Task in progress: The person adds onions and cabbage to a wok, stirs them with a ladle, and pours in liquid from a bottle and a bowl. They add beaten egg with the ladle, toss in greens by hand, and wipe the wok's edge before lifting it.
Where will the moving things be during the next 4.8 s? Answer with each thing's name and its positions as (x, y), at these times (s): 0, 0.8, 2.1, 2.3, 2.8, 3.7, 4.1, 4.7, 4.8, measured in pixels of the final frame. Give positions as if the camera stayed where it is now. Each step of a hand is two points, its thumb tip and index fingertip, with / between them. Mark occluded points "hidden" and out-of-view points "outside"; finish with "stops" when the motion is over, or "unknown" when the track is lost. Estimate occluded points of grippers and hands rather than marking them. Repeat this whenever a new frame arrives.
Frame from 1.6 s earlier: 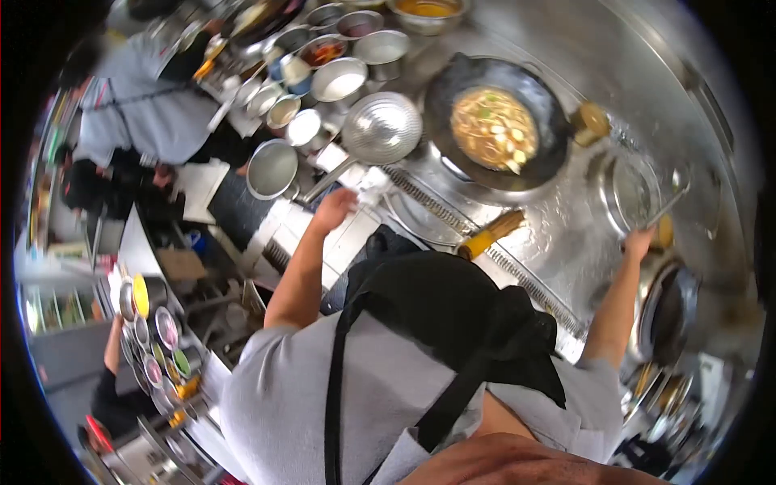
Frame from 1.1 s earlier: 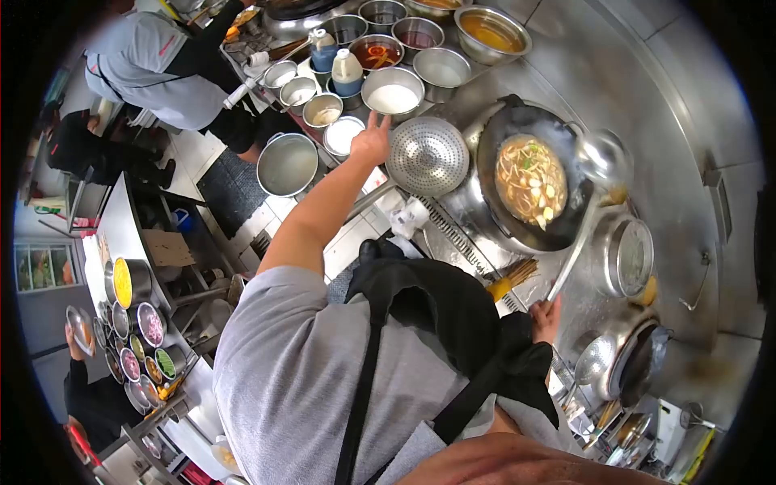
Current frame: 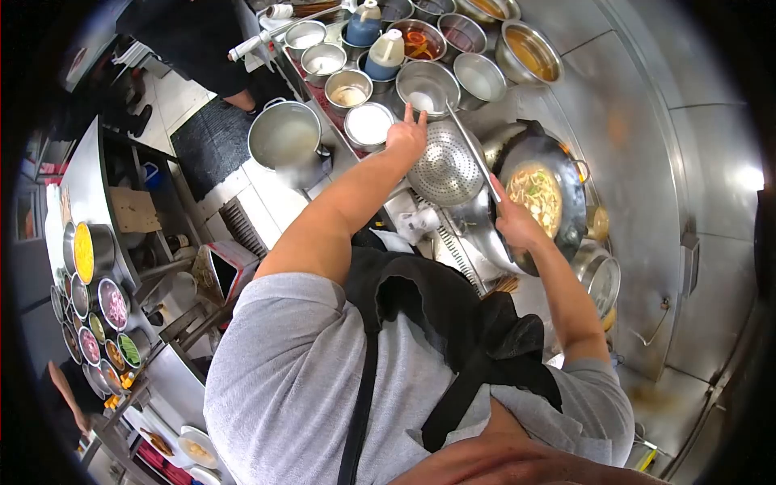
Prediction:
long steel ladle with wooden grip: (462, 131) (477, 133) (513, 212) (541, 244) (552, 281) (556, 299) (550, 296) (543, 280) (536, 284)
left hand: (415, 135)/(421, 112) (414, 133)/(422, 109) (303, 251)/(307, 243) (275, 265)/(280, 260) (298, 237)/(312, 230) (337, 279)/(343, 277) (316, 287)/(322, 283) (279, 283)/(283, 278) (279, 285)/(282, 279)
right hand: (505, 218)/(496, 174) (534, 206)/(518, 168) (515, 286)/(515, 250) (529, 308)/(536, 281) (531, 314)/(541, 299) (545, 326)/(550, 307) (522, 321)/(539, 303) (502, 307)/(529, 292) (497, 312)/(523, 295)

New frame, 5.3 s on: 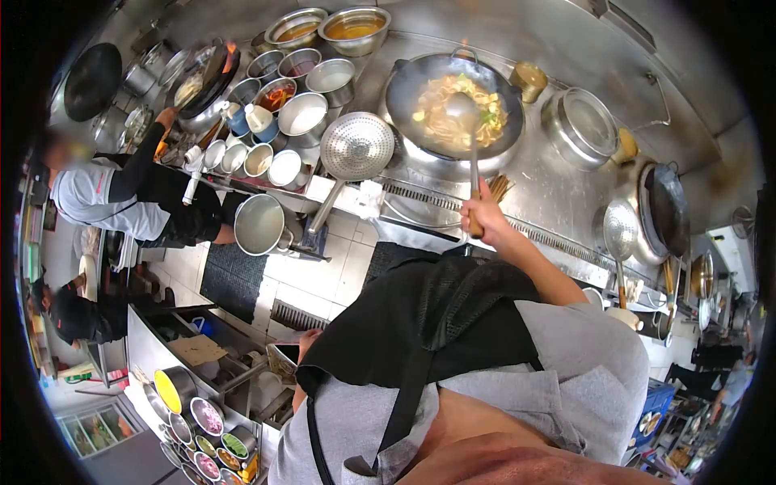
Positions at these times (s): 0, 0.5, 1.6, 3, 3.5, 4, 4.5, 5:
long steel ladle with wooden grip: (473, 152) (466, 148) (470, 131) (504, 126) (468, 140) (492, 158) (474, 157) (463, 145)
left hand: (321, 332)/(323, 331) (367, 275)/(373, 261) (303, 389)/(309, 384) (316, 308)/(317, 306) (322, 324)/(320, 323) (324, 315)/(323, 308) (314, 306)/(315, 294) (315, 320)/(316, 317)
right hand: (468, 203)/(479, 176) (471, 195)/(479, 170) (474, 173)/(480, 156) (501, 180)/(510, 154) (486, 183)/(483, 165) (494, 198)/(500, 175) (469, 202)/(482, 175) (467, 199)/(478, 176)

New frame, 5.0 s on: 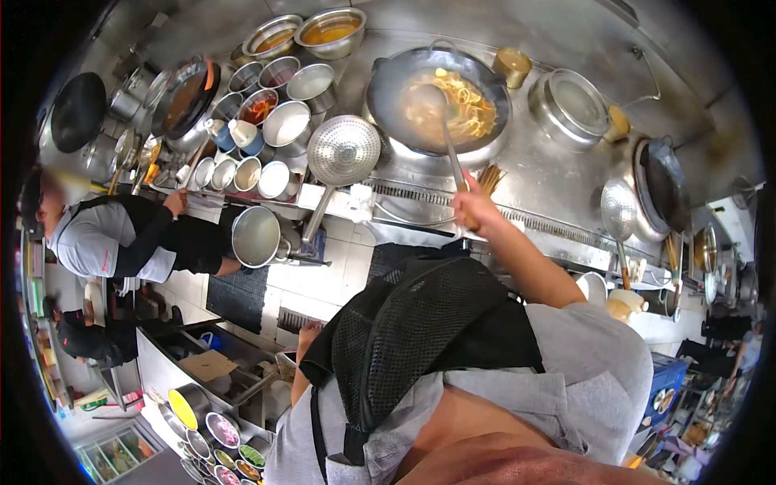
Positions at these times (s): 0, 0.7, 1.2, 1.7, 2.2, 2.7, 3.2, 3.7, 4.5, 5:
long steel ladle with wooden grip: (447, 139) (466, 125) (497, 113) (453, 135) (467, 142) (462, 142) (556, 111) (583, 117) (562, 98) (322, 115)
left hand: (319, 327)/(320, 323) (329, 320)/(329, 315) (328, 321)/(329, 318) (326, 328)/(327, 325) (330, 326)/(331, 317) (322, 308)/(322, 299) (338, 316)/(339, 307) (357, 313)/(357, 304) (296, 165)/(292, 148) (308, 153)/(287, 136)
right hand: (456, 194)/(466, 170) (463, 186)/(472, 158) (498, 171)/(505, 142) (471, 178)/(470, 157) (478, 196)/(484, 170) (467, 194)/(477, 170) (555, 160)/(565, 138) (581, 134)/(584, 137) (537, 203)/(556, 178) (385, 170)/(375, 138)

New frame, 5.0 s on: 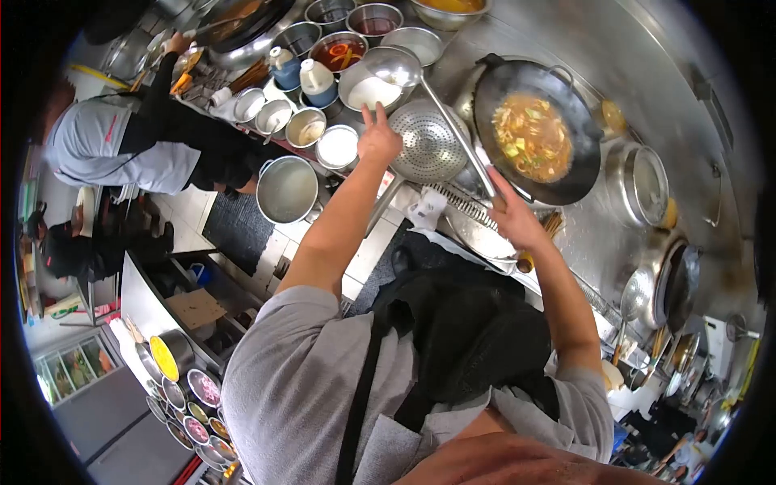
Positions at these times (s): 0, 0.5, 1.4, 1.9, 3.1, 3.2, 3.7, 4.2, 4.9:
long steel ladle with wooden grip: (441, 112) (408, 106) (409, 120) (417, 117) (575, 174) (574, 185) (564, 188) (577, 199) (567, 177)
left hand: (397, 138)/(376, 106) (384, 141)/(371, 110) (384, 188)/(384, 169) (323, 298)/(327, 294) (344, 280)/(350, 270) (344, 275)/(348, 263) (342, 283)/(351, 275) (353, 295)/(360, 282) (373, 301)/(379, 291)
right hand: (491, 211)/(493, 169) (493, 167)/(461, 131) (475, 182)/(462, 156) (463, 187)/(458, 149) (557, 242)/(572, 216) (556, 259)/(572, 233) (549, 267)/(566, 235) (563, 269)/(579, 241) (565, 245)/(570, 215)

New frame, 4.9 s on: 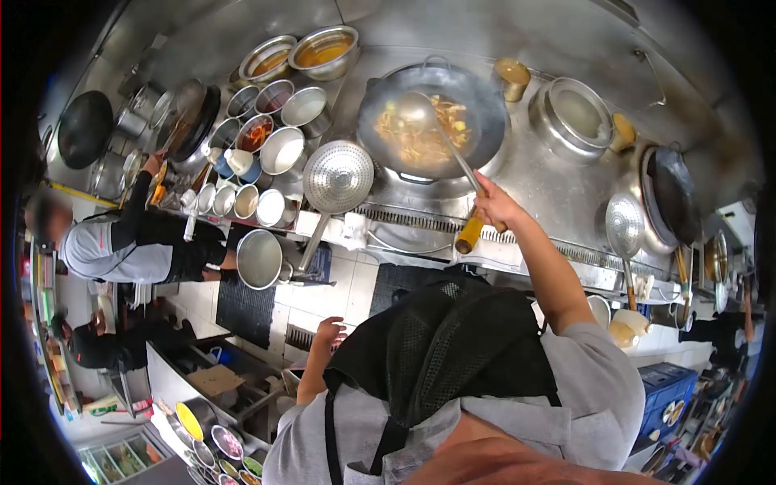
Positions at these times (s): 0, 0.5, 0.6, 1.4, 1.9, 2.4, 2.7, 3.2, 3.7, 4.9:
long steel ladle with wooden grip: (446, 143) (457, 142) (479, 130) (466, 129) (468, 164) (478, 168) (460, 134) (459, 152) (467, 149) (586, 156)
left hand: (338, 327)/(343, 317) (330, 328)/(335, 317) (328, 324)/(335, 313) (347, 346)/(351, 339) (346, 345)/(352, 334) (349, 342)/(355, 332) (348, 337)/(353, 327) (351, 346)/(356, 336) (346, 342)/(349, 334) (324, 320)/(330, 312)
right hand: (476, 204)/(474, 175) (481, 209)/(485, 176) (489, 199)/(498, 168) (488, 185)/(487, 151) (553, 216)/(528, 192) (547, 241)/(524, 205) (507, 194)/(497, 161) (471, 207)/(476, 178) (469, 216)/(478, 184) (586, 185)/(589, 180)

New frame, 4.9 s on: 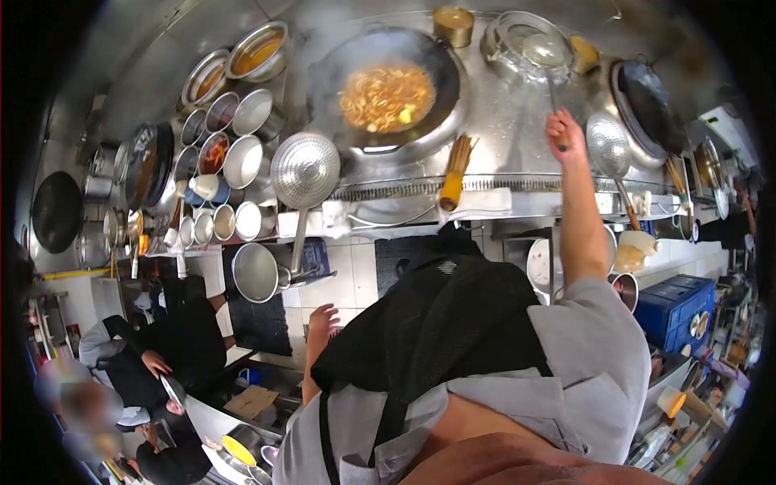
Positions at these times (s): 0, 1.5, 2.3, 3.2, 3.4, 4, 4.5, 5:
long steel ladle with wooden grip: (550, 82) (476, 69) (293, 464) (255, 475) (253, 477) (230, 469) outside outside
left hand: (331, 314)/(334, 304) (352, 322)/(353, 313) (441, 402)/(434, 394) (478, 399)/(474, 398) (477, 404)/(473, 403) (442, 430)/(435, 426) (465, 404)/(457, 402) (480, 404)/(477, 404)
right hand: (558, 113)/(560, 107) (520, 145)/(506, 131) (347, 416)/(333, 418) (275, 464)/(258, 460) (265, 472)/(253, 463) (242, 453)/(230, 449) (287, 461)/(283, 461) outside

